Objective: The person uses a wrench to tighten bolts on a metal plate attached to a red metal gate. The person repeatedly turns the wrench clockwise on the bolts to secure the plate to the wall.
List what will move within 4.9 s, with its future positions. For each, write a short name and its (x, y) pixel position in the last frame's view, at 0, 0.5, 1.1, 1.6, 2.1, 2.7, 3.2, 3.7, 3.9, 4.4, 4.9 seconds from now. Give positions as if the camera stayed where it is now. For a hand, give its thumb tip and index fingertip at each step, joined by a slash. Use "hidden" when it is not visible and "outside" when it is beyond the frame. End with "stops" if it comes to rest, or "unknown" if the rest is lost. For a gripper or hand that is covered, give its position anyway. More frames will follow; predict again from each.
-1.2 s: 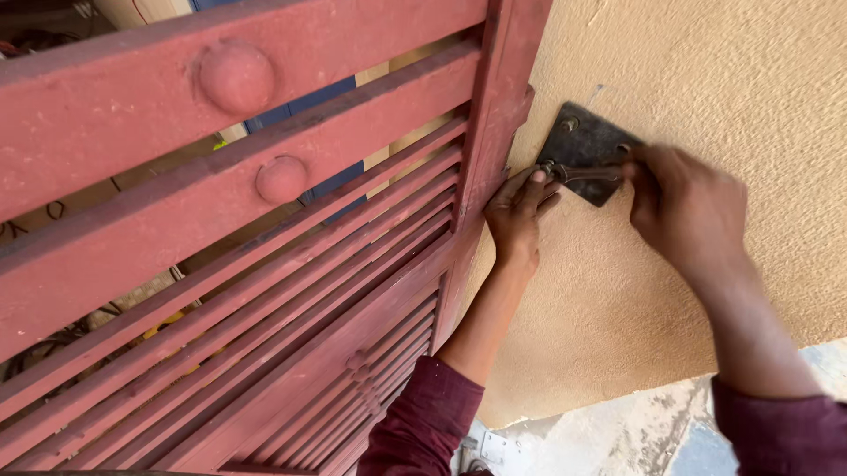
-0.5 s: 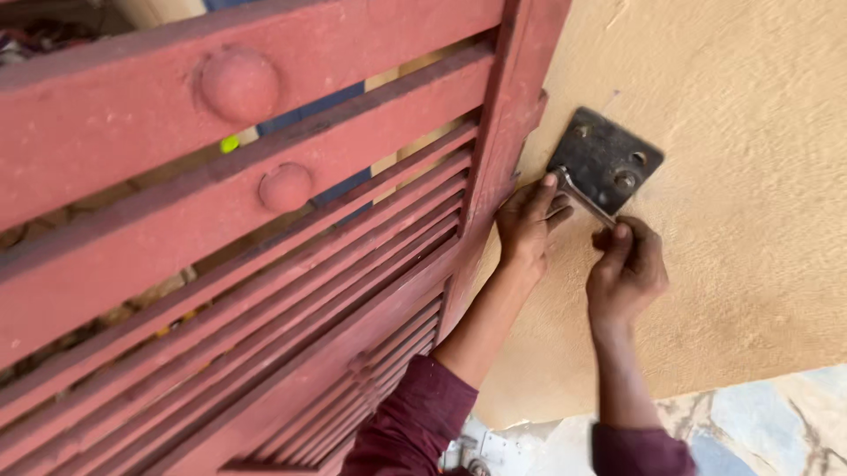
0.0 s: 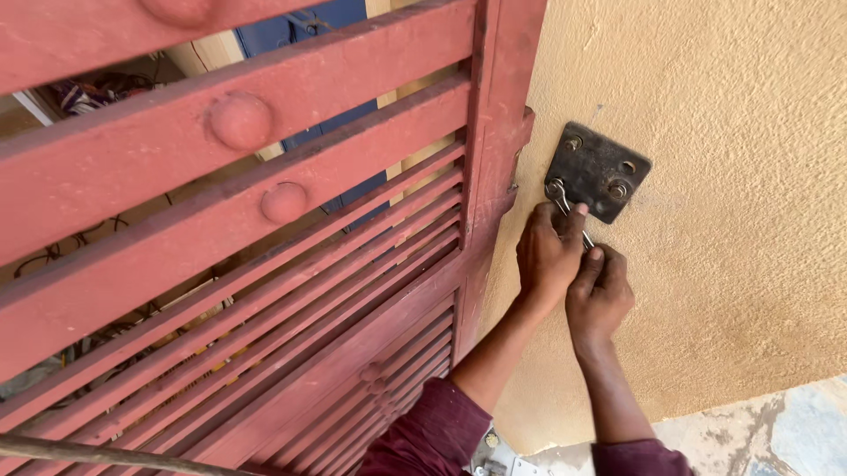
metal wrench: (577, 225) (581, 204) hidden hidden hidden (630, 145) (612, 149) (625, 162) (631, 170) (556, 167) (597, 233)
left hand: (584, 209)/(563, 217) (575, 222)/(568, 193) (682, 245)/(672, 223) unknown
right hand: (598, 250)/(596, 248) (561, 251)/(560, 253) (671, 323)/(673, 320) unknown

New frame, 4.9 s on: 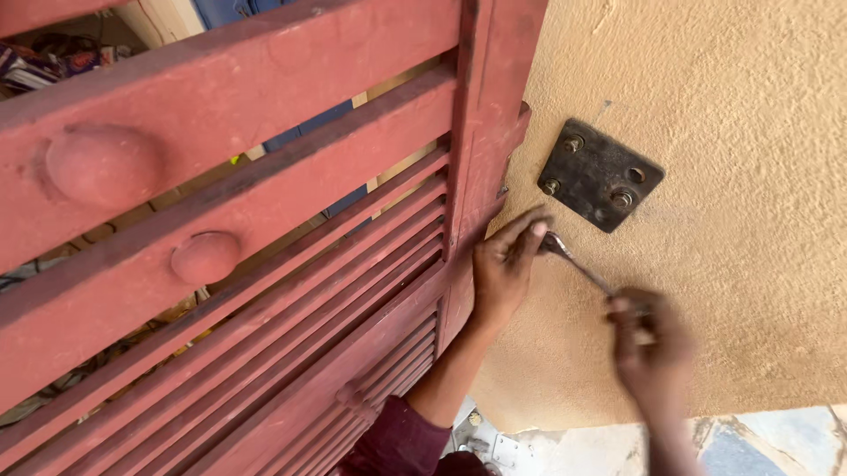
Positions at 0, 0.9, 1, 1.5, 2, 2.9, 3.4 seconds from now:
metal wrench: (589, 275) (588, 202) (575, 224) (567, 229) (573, 249) (535, 257) (608, 212)
left hand: (539, 227)/(540, 208) (537, 201)/(541, 193) (535, 195)/(540, 190) (573, 216)/(558, 233) (581, 234)/(563, 225) (553, 260)/(543, 239) (543, 205)/(548, 192)
right hand: (617, 299)/(618, 292) (620, 196)/(626, 205) (601, 241)/(602, 243) (576, 258)/(577, 248) (579, 274)/(578, 267) (536, 294)/(528, 281) (658, 216)/(661, 227)

